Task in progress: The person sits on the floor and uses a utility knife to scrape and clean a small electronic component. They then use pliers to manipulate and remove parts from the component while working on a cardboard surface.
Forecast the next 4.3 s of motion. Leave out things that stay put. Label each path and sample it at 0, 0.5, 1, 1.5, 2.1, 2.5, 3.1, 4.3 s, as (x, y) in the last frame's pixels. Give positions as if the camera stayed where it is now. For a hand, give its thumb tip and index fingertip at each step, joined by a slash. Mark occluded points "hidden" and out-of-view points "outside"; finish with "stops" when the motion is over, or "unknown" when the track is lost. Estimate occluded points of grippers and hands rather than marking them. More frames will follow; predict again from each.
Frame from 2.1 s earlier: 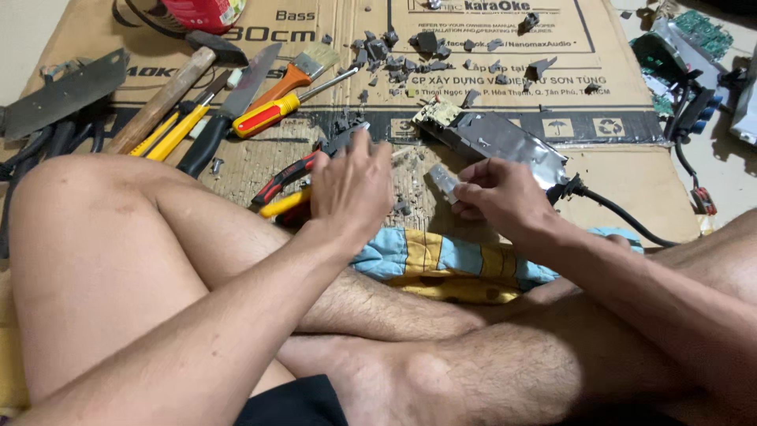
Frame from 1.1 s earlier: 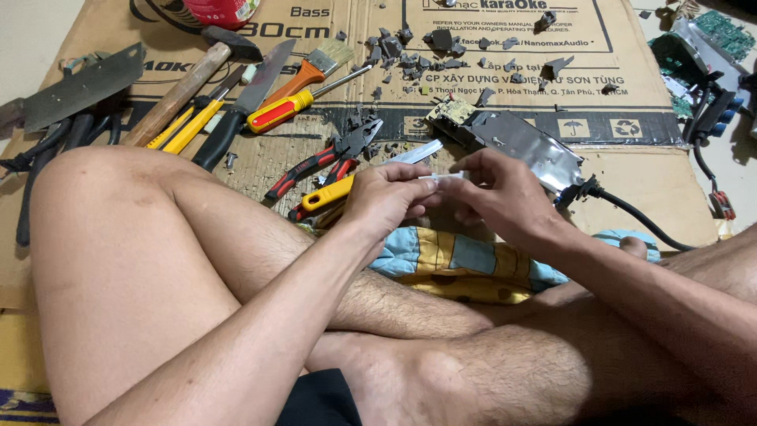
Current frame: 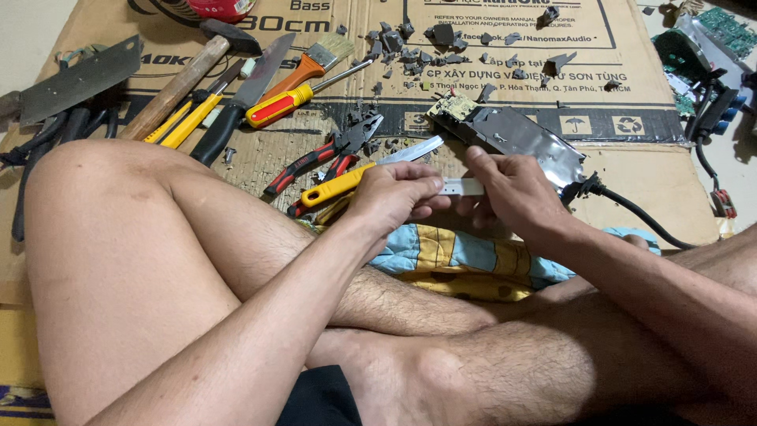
small silver metal plate: (461, 187) (293, 41) hidden hidden hidden hidden hidden hidden
yellow-handled knife: (357, 178) (357, 178) (357, 178) (375, 156) (333, 105) (331, 104) (304, 134) (304, 134)
broken power adapter with cable: (511, 137) (511, 137) (511, 137) (510, 131) (524, 145) (526, 150) (515, 154) (498, 173)
small amber-handled screwdriver: (335, 209) (335, 209) (335, 209) (335, 209) (335, 209) (335, 209) (366, 171) (418, 185)
left hand: (442, 184)/(441, 176) (283, 49)/(286, 48) (269, 57)/(277, 67) (367, 175)/(357, 160) (337, 136)/(323, 120) (348, 157)/(338, 137) (376, 172)/(379, 169) (400, 222)/(417, 208)
right hand: (471, 145)/(459, 185) (456, 181)/(462, 212) (458, 186)/(461, 211) (487, 172)/(531, 119) (512, 181)/(527, 115) (477, 157)/(472, 147) (483, 178)/(509, 135) (458, 193)/(468, 149)

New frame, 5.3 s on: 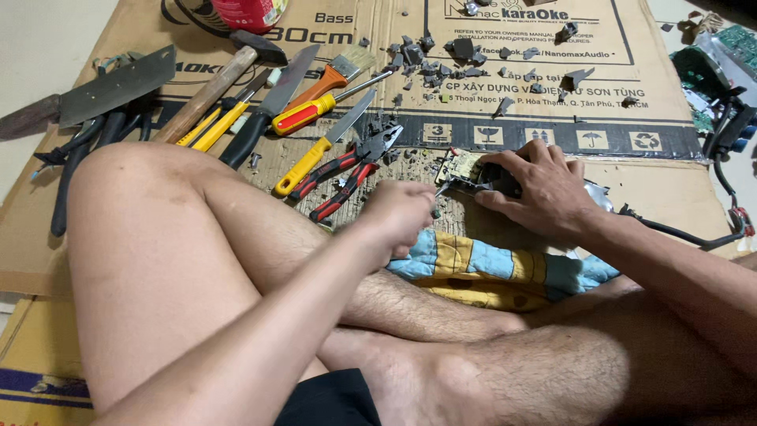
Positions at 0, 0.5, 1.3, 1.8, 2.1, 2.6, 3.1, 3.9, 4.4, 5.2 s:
broken power adapter with cable: (515, 181) (521, 186) (517, 186) (518, 188) (518, 186) (516, 184) (514, 183) (513, 179) (506, 180) (499, 170)
small amber-handled screwdriver: (438, 193) (436, 192) (441, 201) (429, 181) (437, 195) (436, 196) (434, 211) (442, 172) (451, 171) (453, 189)
left hand: (422, 197)/(427, 195) (418, 216)/(436, 202) (412, 226)/(437, 212) (427, 190)/(435, 181) (411, 220)/(431, 203) (414, 223)/(430, 202) (423, 225)/(439, 205) (430, 181)/(442, 168) (447, 189)/(457, 187) (445, 171)/(458, 174)
right hand: (478, 195)/(486, 159) (476, 199)/(484, 163) (475, 199)/(484, 164) (477, 206)/(481, 167) (474, 199)/(481, 165) (472, 197)/(480, 163) (470, 197)/(481, 162) (475, 154)/(491, 144) (467, 159)/(487, 148) (472, 178)/(490, 150)

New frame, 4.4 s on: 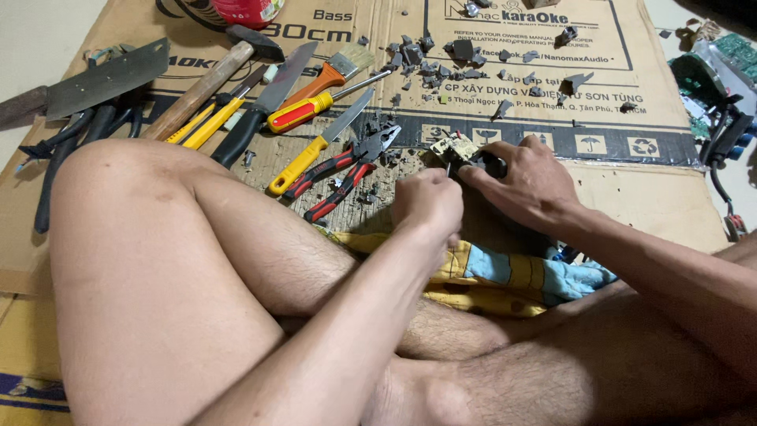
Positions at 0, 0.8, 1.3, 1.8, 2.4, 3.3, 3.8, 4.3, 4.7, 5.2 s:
broken power adapter with cable: (503, 183) (495, 174) (490, 175) (492, 179) (490, 195) (501, 179) (509, 184) (512, 187) (513, 178) (529, 168)
small amber-handled screwdriver: (447, 174) (449, 192) hidden hidden (400, 157) (387, 188) stops
red and black pliers: (349, 166) (349, 166) (349, 166) (349, 166) (349, 166) (366, 149) (356, 154) (386, 177) (409, 171) (426, 170)
left hand: (443, 192)/(453, 189) (441, 173)/(454, 176) (456, 178)/(451, 179) (406, 169)/(419, 164) (436, 174)/(422, 181) (364, 186)/(354, 145) (344, 181)/(334, 173) (364, 201)/(357, 199) (396, 210)/(388, 218) (413, 203)/(407, 212)
right hand: (464, 162)/(484, 151) (468, 181)/(487, 153) (467, 178)/(488, 154) (462, 182)/(485, 156) (439, 212)/(475, 158) (466, 202)/(500, 139) (471, 193)/(517, 164) (465, 201)/(511, 156) (465, 197)/(521, 152) (477, 159)/(534, 155)

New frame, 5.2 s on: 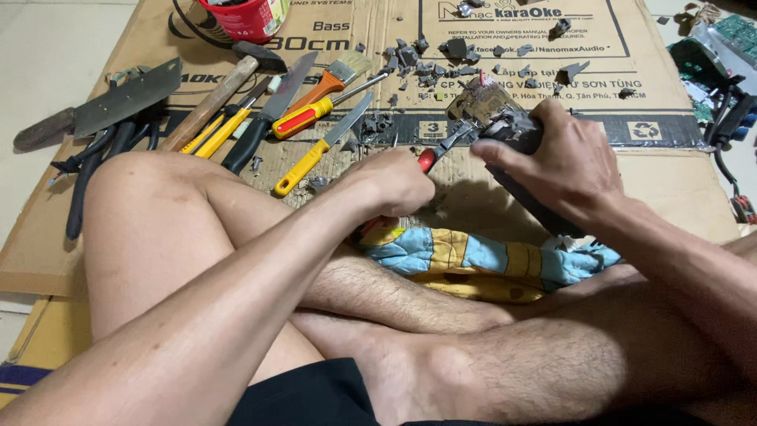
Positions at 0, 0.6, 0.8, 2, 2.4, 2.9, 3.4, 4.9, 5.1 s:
broken power adapter with cable: (526, 156) (536, 164) (534, 164) (513, 182) (535, 174) (534, 179) (518, 170) (522, 158) (524, 161)
red and black pliers: (423, 162) (423, 175) (422, 175) (442, 206) (452, 166) (424, 182) (383, 160) (473, 188) (480, 162)
left hand: (413, 195)/(408, 204) (438, 192)/(426, 217) (443, 195)/(432, 209) (466, 210)/(468, 231) (447, 186)/(441, 200) (430, 206)/(421, 210) (404, 171)/(388, 189) (482, 163)/(492, 181) (492, 133)/(509, 159)
right hand: (474, 150)/(530, 143) (537, 87)/(555, 139) (534, 93)/(555, 140) (512, 130)/(523, 171) (519, 137)/(521, 167) (535, 126)/(541, 164) (488, 169)/(484, 155) (489, 174)/(537, 134) (503, 162)/(527, 139)

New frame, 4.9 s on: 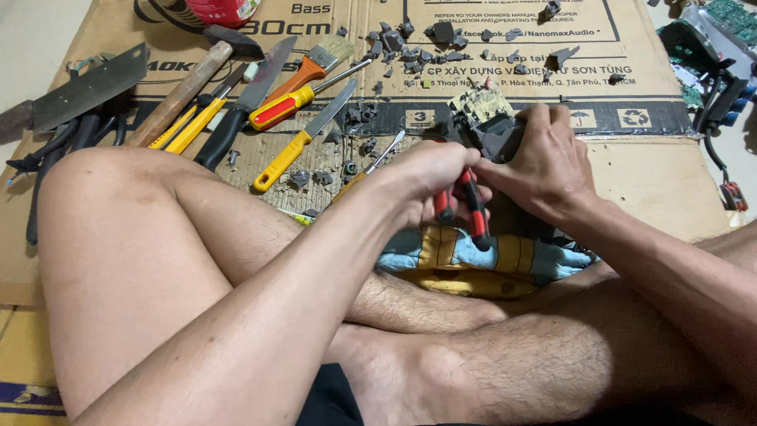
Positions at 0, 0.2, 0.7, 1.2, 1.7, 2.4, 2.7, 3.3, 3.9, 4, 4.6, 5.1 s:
broken power adapter with cable: (511, 148) (513, 152) (531, 174) (526, 156) (536, 155) (536, 155) (559, 145) stops
red and black pliers: (461, 180) (468, 154) (446, 197) (380, 114) (318, 153) stops
tiny dark electronic component: hidden hidden hidden hidden (429, 171) (430, 179) (427, 177) (430, 189) (439, 173) (439, 170) (434, 180) (435, 186)
left hand: (470, 154)/(480, 172) (480, 122)/(498, 149) (471, 193)/(452, 204) (391, 148)/(376, 150) (438, 190)/(435, 172) (427, 187)/(429, 176) (418, 176)/(426, 176) (425, 191)/(429, 187) (409, 165)/(418, 170) (405, 160)/(417, 173) (428, 190)/(431, 178) (427, 195)/(436, 181)
right hand: (477, 165)/(526, 122) (492, 152)/(516, 128) (487, 123)/(482, 117) (476, 143)/(466, 144) (435, 165)/(436, 162) (456, 174)/(457, 172) (485, 162)/(493, 158) (437, 188)/(439, 207) (445, 171)/(441, 187) (444, 167)/(442, 185) (437, 179)/(438, 194) (439, 180)/(433, 194)

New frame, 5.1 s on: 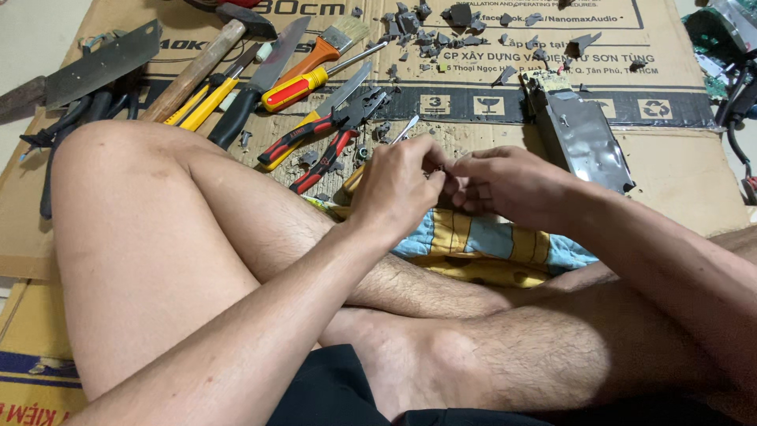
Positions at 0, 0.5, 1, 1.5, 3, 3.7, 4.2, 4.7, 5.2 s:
yellow-handled knife: (317, 114) (317, 114) (317, 114) (317, 114) (300, 88) (397, 128) (478, 162) (485, 155) (479, 154)
small amber-handled screwdriver: (378, 155) (397, 141) (422, 166) (449, 174) (442, 146) stops
tiny dark electronic component: (447, 170) (466, 157) (463, 161) (460, 164) (463, 153) (469, 172) (468, 170) stops
left hand: (438, 179)/(448, 166) (386, 164)/(381, 152) (418, 190)/(416, 179) (444, 184)/(450, 177) (320, 119)/(307, 114) (382, 102)/(399, 102) (460, 174)/(463, 165) (459, 166)/(466, 160) (455, 161)/(460, 158)
right hand: (451, 165)/(444, 179) (472, 158)/(471, 164) (482, 164)/(482, 159) (466, 169)/(470, 162) (471, 154)/(469, 154) (473, 176)/(467, 175) (474, 169)/(468, 168) stops

